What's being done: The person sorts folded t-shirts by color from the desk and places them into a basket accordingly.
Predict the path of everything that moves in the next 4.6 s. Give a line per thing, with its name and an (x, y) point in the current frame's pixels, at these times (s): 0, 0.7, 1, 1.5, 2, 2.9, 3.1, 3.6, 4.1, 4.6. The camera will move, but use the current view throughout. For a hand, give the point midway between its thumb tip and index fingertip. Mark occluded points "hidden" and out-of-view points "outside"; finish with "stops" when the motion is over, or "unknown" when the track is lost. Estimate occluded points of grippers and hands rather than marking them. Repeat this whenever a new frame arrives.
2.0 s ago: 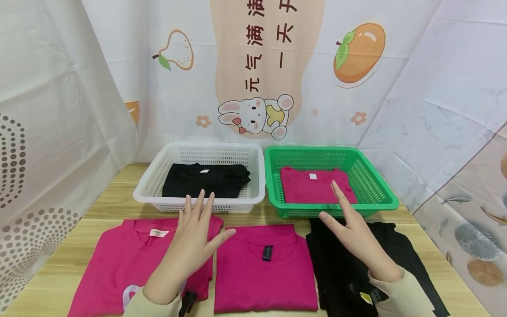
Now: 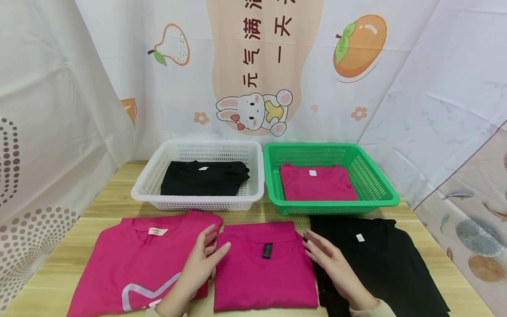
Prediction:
plain pink t-shirt with black tag: (265, 266) (268, 268) (267, 268) (260, 269) (260, 275) (264, 273) (265, 271) (270, 261) (291, 230) (307, 205)
left hand: (219, 237) (231, 249) (224, 253) (214, 258) (217, 264) (238, 256) (238, 256) (238, 253) (256, 222) (270, 198)
right hand: (306, 239) (305, 242) (304, 241) (298, 249) (292, 267) (295, 264) (297, 264) (307, 255) (333, 217) (350, 187)

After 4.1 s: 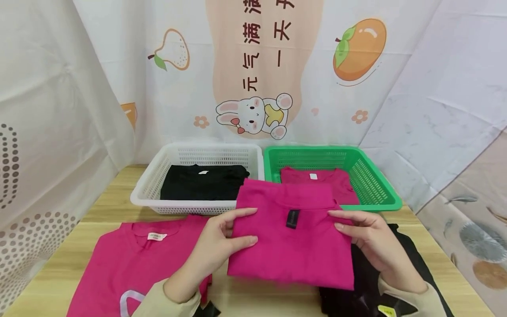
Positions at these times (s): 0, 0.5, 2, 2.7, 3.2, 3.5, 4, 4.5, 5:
plain pink t-shirt with black tag: (292, 234) (308, 209) (327, 169) (324, 172) (320, 189) stops
left hand: (256, 226) (270, 203) (291, 171) (288, 176) (287, 182) (288, 185) (291, 193) (295, 217) (294, 235)
right hand: (334, 221) (350, 190) (357, 152) (351, 156) (357, 163) (355, 167) (352, 176) (374, 192) (401, 217)

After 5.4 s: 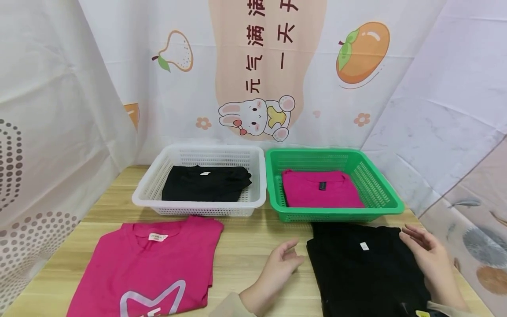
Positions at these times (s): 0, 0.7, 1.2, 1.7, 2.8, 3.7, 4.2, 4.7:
folded black t-shirt: (373, 273) (368, 273) (362, 273) (357, 273) (350, 276) (334, 274) (327, 267) (318, 261)
left hand: (301, 252) (309, 263) (310, 263) (310, 263) (314, 270) (299, 266) (290, 260) (278, 253)
right hand: (403, 232) (408, 244) (410, 244) (395, 247) (375, 251) (372, 256) (367, 250) (360, 242)

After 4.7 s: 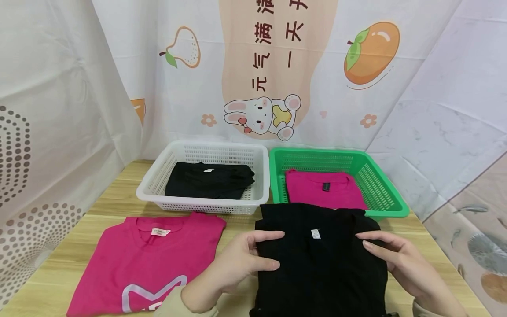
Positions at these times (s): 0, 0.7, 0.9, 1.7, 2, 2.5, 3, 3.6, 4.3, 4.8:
folded black t-shirt: (321, 262) (297, 249) (291, 245) (259, 207) (254, 197) (245, 176) (234, 161) (223, 160) (216, 171) (214, 178)
left hand: (281, 253) (259, 233) (253, 231) (219, 188) (212, 182) (202, 164) (195, 145) (187, 143) (179, 156) (172, 157)
right hand: (363, 245) (339, 235) (332, 234) (300, 195) (295, 178) (283, 156) (272, 143) (255, 144) (249, 157) (253, 161)

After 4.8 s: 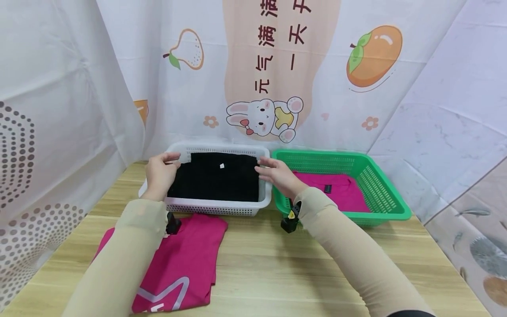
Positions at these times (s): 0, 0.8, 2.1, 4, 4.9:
pink t-shirt with star print: (166, 264) (166, 264) (166, 264) (164, 265) (188, 268)
left hand: (175, 159) (186, 166) (164, 224) unknown
right hand: (256, 162) (260, 172) (238, 224) (226, 249) (221, 257)

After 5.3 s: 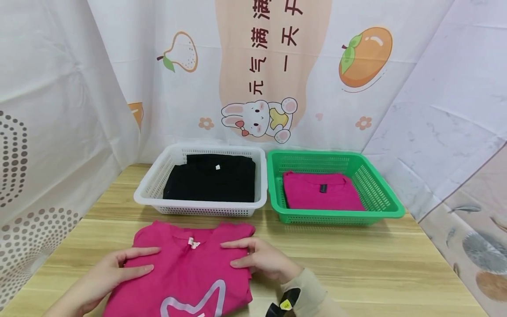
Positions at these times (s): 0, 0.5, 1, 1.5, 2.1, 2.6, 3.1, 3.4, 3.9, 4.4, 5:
pink t-shirt with star print: (186, 271) (185, 264) (190, 258) (198, 249) (216, 237) (225, 232) (241, 222) (250, 214) (266, 204) (290, 201) (303, 187)
left hand: (150, 261) (141, 245) (142, 237) (145, 226) (163, 217) (174, 209) (191, 202) (202, 195) (219, 189) (242, 187) (257, 176)
right hand: (221, 258) (232, 251) (241, 241) (254, 234) (270, 222) (277, 216) (289, 204) (297, 196) (309, 185) (328, 176) (345, 167)

